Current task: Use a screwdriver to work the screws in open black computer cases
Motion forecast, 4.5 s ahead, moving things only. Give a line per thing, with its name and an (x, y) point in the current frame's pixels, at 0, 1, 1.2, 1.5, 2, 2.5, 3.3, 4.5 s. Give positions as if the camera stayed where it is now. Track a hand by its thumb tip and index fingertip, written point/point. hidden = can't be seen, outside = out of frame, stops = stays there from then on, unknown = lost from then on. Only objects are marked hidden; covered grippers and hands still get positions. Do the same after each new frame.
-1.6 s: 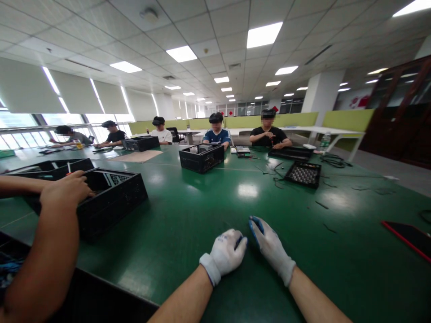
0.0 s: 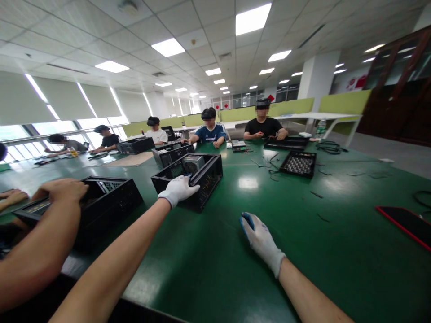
black computer case with black fan: (189, 179) (191, 252) (186, 262) (196, 268) (195, 281) (191, 291) (191, 282) (237, 281)
black CPU cooler fan: hidden (161, 241) (161, 241) (161, 241) (161, 241) (217, 241) (208, 267) (219, 294)
left hand: (199, 186)/(189, 183) outside/(172, 293) outside/(161, 299) outside/(151, 285) outside/(146, 301) outside/(145, 304) outside/(146, 302) (228, 254)/(232, 237)
right hand: (243, 217)/(242, 214) (222, 227)/(228, 228) (227, 252)/(239, 252) (237, 284)/(255, 281) (223, 275)/(233, 253) (221, 251)/(216, 223) (209, 285)/(215, 261) (246, 218)/(245, 219)

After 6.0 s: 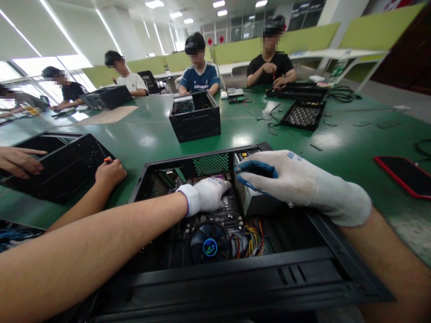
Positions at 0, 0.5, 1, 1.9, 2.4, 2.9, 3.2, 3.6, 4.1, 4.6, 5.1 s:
black computer case with black fan: (229, 238) (229, 240) (229, 238) (229, 237) (227, 235) (218, 234) (170, 210) (110, 177) (29, 181) stops
black computer case with teal fan: (195, 118) (195, 118) (195, 118) (195, 118) (195, 118) (195, 118) (195, 118) (195, 118) (193, 117) (206, 114) (212, 128)
left hand: (222, 204)/(229, 192) (223, 204)/(227, 190) (221, 195)/(223, 187) (223, 209)/(221, 197) (226, 212)/(228, 193) (191, 210)/(183, 209) (93, 319)/(104, 310) (169, 253)/(177, 243) (175, 225)/(176, 227) (19, 158)/(34, 183) (165, 213)/(166, 207)
right hand: (241, 177)/(241, 178) (242, 177)/(241, 178) (241, 177)/(242, 178) (240, 178)/(239, 177) (255, 168)/(250, 163) (314, 222)/(295, 188) (236, 198)/(225, 171) (134, 154)/(138, 145) (175, 136)/(183, 125) (194, 124)/(199, 110) (194, 137)/(201, 127)

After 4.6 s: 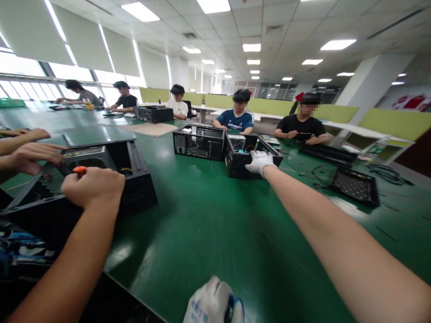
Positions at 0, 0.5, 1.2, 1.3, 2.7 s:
black computer case with teal fan: (251, 156) (261, 173) (318, 277) (316, 278) outside
left hand: (118, 172)/(113, 200) (233, 284)/(230, 272) (220, 295)/(221, 299) (220, 297)/(222, 301) outside
right hand: (245, 165)/(252, 153) (253, 182)/(259, 173) outside outside outside

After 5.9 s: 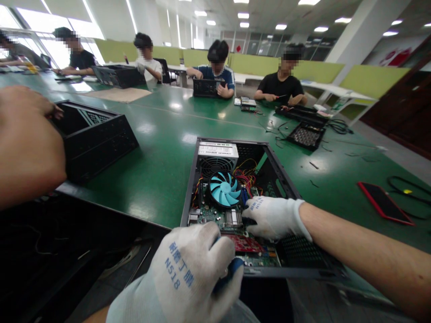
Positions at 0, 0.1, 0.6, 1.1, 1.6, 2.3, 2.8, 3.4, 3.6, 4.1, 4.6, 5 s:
teal CPU cooler fan: (225, 188) (225, 188) (225, 188) (225, 188) (237, 183) (252, 176) (248, 171) (256, 170) (259, 169) (268, 169) (273, 172) (273, 172)
left hand: (234, 261)/(226, 266) (233, 260)/(226, 265) (235, 261)/(226, 265) (233, 261)/(228, 264) (234, 258)/(227, 263) (239, 260)/(228, 263) (234, 259)/(226, 265) (234, 259)/(227, 261) (236, 248)/(230, 247) (230, 202)/(228, 190) (223, 202)/(227, 189) (225, 199)/(227, 190)

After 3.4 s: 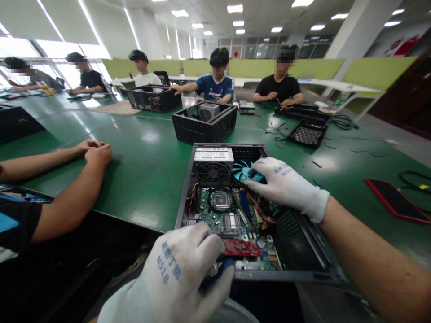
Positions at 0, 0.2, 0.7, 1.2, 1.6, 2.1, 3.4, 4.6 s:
teal CPU cooler fan: (246, 172) (250, 172) (258, 171) (262, 174) (261, 174) (261, 174) (259, 175) (257, 175)
left hand: (225, 262)/(218, 264) (226, 250)/(221, 249) (227, 206)/(226, 193) (222, 206)/(226, 193) (223, 203)/(226, 194) (223, 202)/(225, 192) (225, 203)/(224, 194) (220, 190)/(222, 186)

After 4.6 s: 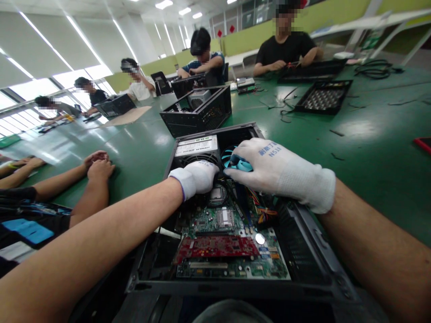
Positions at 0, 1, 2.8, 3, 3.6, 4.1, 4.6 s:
black computer case with teal fan: (229, 215) (229, 215) (119, 181) (74, 169) stops
black computer case with red card and dark fan: (197, 110) (197, 110) (197, 110) (197, 110) (195, 119) (196, 151) (210, 190)
teal CPU cooler fan: (237, 161) (235, 160) (45, 152) (45, 152) (45, 152) (45, 152) hidden
left hand: (212, 184)/(215, 179) (220, 201)/(222, 186) (179, 206)/(183, 206) (180, 203)/(182, 206) (181, 203)/(183, 205) (179, 204)/(180, 207) (173, 209)/(169, 214)
right hand: (226, 171)/(237, 166) (227, 172)/(238, 166) (146, 154)/(152, 146) (166, 140)/(172, 130) (189, 122)/(196, 116) (194, 170)/(206, 164) (224, 285)/(224, 266)

